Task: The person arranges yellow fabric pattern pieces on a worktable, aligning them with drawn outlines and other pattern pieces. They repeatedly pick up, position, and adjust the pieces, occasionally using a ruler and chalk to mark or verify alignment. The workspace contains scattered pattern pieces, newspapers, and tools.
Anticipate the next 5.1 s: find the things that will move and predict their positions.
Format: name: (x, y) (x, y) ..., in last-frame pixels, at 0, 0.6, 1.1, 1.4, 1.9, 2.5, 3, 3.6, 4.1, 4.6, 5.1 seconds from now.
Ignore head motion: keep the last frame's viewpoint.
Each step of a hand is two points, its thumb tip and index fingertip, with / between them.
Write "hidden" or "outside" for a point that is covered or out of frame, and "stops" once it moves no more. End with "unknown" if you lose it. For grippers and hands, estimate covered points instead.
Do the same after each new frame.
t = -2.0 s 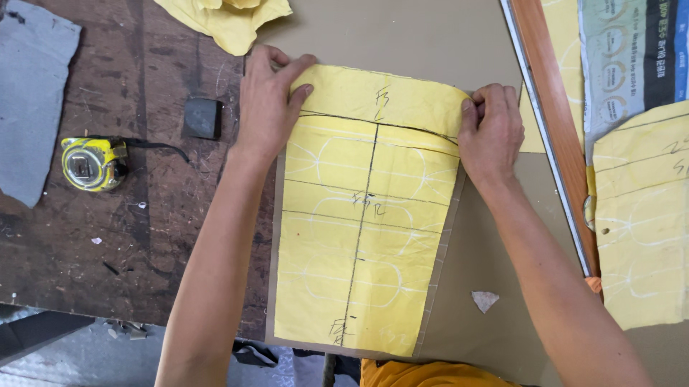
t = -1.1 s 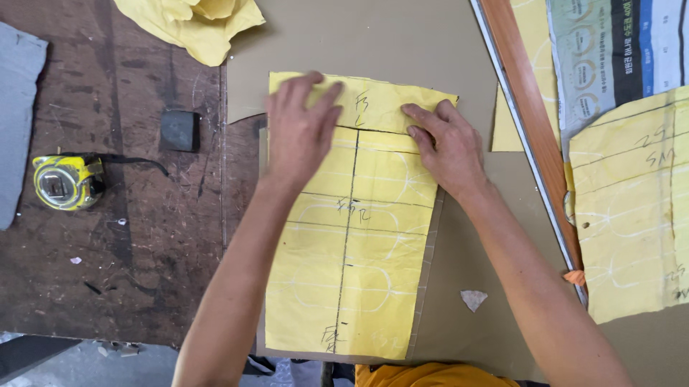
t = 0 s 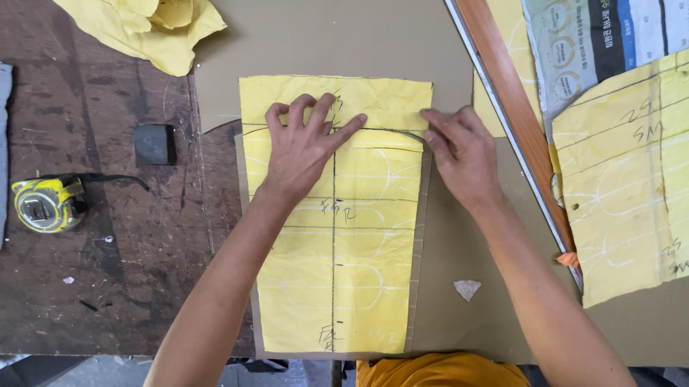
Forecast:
short yellow pattern strip: (337, 103) (336, 94) (392, 95) (505, 158) (574, 198) (571, 215) stops
left hand: (329, 130)/(362, 115) (325, 129)/(366, 103) (322, 121)/(343, 92) (342, 118)/(360, 94) (580, 209)/(617, 186) outside outside outside outside outside outside
right hand: (429, 136)/(427, 115) (421, 122)/(452, 83) (479, 132)/(483, 131) (593, 196)/(582, 209) outside outside outside outside outside outside outside

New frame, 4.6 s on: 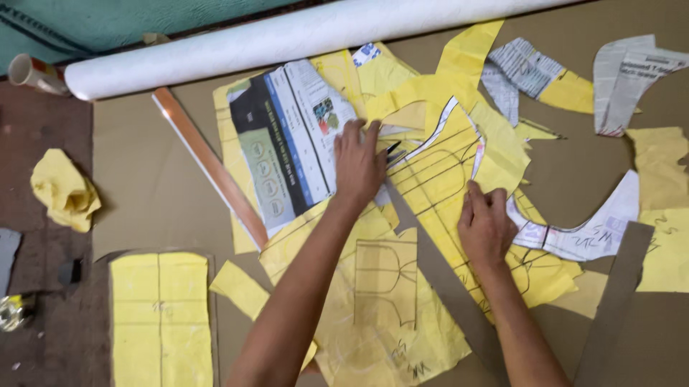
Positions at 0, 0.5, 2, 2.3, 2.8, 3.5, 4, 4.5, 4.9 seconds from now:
curved yellow pattern piece: (404, 95) (382, 89) (422, 190) stops
small tan paper piece: hidden hidden hidden hidden (389, 138) (419, 266) stops
long curved tan paper strip: hidden (406, 61) (359, 75) (359, 75) (359, 75) (359, 75) (359, 75) (359, 75) (364, 67)
left hand: (384, 159)/(371, 122) (364, 75)/(370, 45) (377, 132)/(368, 122) (367, 127)/(361, 113) (388, 165)/(390, 156) (375, 328)/(388, 313) (389, 136)/(397, 114) (395, 121)/(396, 112) (404, 74)/(398, 70)
right hand: (467, 201)/(469, 187) (461, 215)/(464, 196) (466, 207)/(468, 192) (464, 208)/(467, 191) (461, 213)/(463, 196) (483, 212)/(484, 200) (478, 197)/(479, 182) stops

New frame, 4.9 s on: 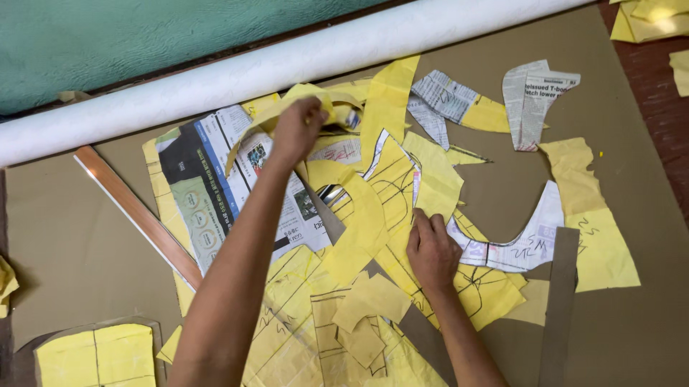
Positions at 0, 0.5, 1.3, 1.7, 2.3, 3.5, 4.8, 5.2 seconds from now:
large two-tone yellow pattern sheet: (296, 333) (296, 333) (296, 333) (296, 333) (296, 333) (322, 384) (460, 233) (393, 222)
long curved tan paper strip: (274, 118) (303, 105) stops
long pointed yellow pattern piece: hidden hidden (337, 124) (353, 124) (349, 179) (293, 148) stops
small newspaper piece with red writing: (338, 151) (338, 151) (346, 154) (357, 112) (374, 278) (374, 278) hidden hidden
left hand: (327, 113)/(322, 110) (302, 148)/(295, 153) (347, 175)/(348, 135) (357, 116)/(352, 112) (344, 209)/(337, 166) outside (373, 213)/(371, 199) (293, 337)/(290, 318)
right hand: (417, 224)/(417, 209) (419, 224)/(419, 210) (411, 219)/(411, 205) (417, 223)/(418, 208) (419, 222)/(419, 209) outside/(472, 380) (387, 370)/(392, 330) (389, 366)/(390, 352)

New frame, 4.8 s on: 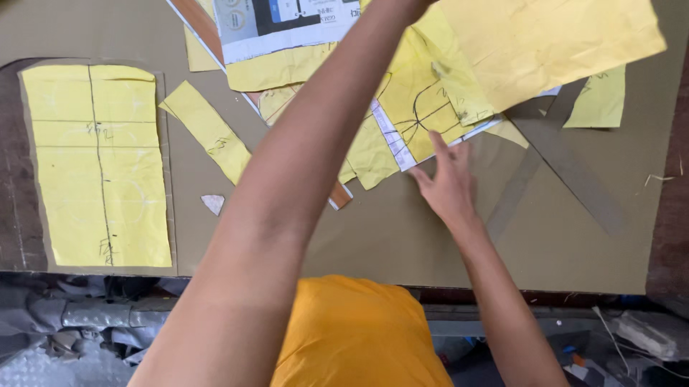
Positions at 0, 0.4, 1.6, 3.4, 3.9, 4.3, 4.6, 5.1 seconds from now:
large two-tone yellow pattern sheet: (544, 48) outside stops
large newspaper pattern with yellow edge: (285, 32) (285, 32) hidden (319, 65) (348, 80) (345, 86) (342, 77) (332, 94)
left hand: (454, 4)/outside (319, 131)/(317, 113) unknown
right hand: (413, 173)/(433, 136) (410, 174)/(415, 162) (413, 173)/(421, 154) unknown

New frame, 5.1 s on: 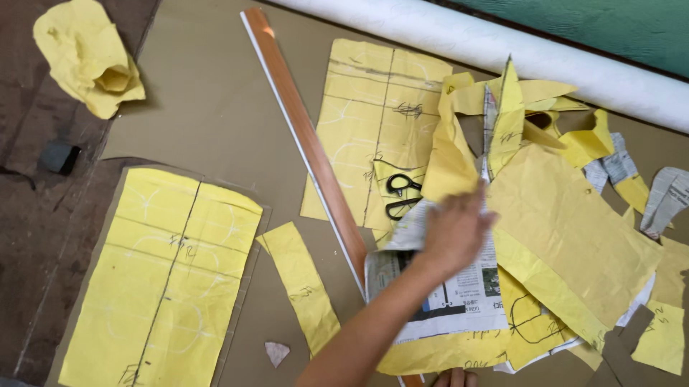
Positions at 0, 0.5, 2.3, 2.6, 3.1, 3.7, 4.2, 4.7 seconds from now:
large newspaper pattern with yellow edge: (441, 290) (429, 253) (429, 253) (429, 253) (429, 253) (438, 266) (340, 101) (324, 144)
large yellow lined pattern sheet: (377, 129) (344, 112) (399, 108) (344, 58) (334, 78) (334, 78) (334, 78) hidden
long orange-brown ruler: (323, 183) (323, 183) (323, 183) (323, 183) (323, 183) (323, 183) (350, 227) (344, 247)
left hand: (496, 213)/(479, 177) (368, 166)/(345, 138) (339, 122)/(343, 114) (274, 45)/(272, 41) (291, 100)/(280, 74) (389, 233)/(391, 201) (298, 110)/(278, 56) (353, 356)/(366, 331)

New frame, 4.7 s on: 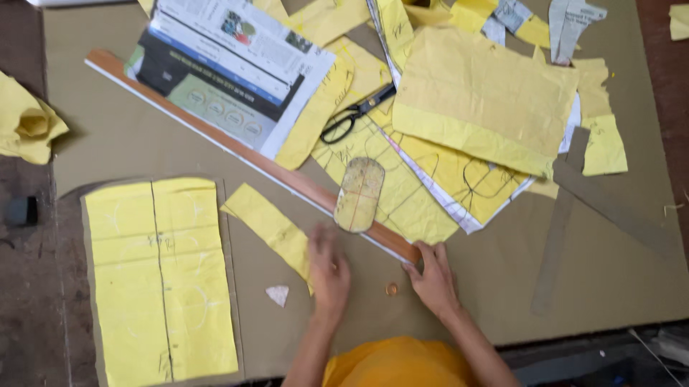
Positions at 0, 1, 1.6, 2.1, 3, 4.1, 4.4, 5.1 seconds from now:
large two-tone yellow pattern sheet: (484, 102) (484, 102) (484, 102) (484, 102) (484, 102) (510, 230) (481, 260) (432, 284)
small tan pattern with drawn curves: hidden hidden hidden hidden hidden outside outside (657, 156)
long orange-brown ruler: (256, 161) (349, 202) stops
yellow lined pattern with white edging: (468, 181) (468, 181) (468, 181) (472, 185) (537, 180) (528, 236) (628, 221) (628, 221)
straight brown strip: (560, 220) (560, 220) (610, 231) (663, 214) outside stops
left hand: (336, 253)/(335, 228) (423, 307)/(419, 302) (521, 322)/(528, 304) (502, 215)/(501, 198) (480, 211)/(475, 200) (500, 272)/(464, 257) (468, 290)/(442, 270) (423, 319)/(393, 307)
right hand: (406, 264)/(416, 241) (489, 285)/(483, 275) (578, 274)/(599, 259) (604, 254)/(619, 244) (581, 215)/(581, 210) (546, 341)/(530, 331) (556, 284)/(544, 272) (533, 175)/(528, 162)

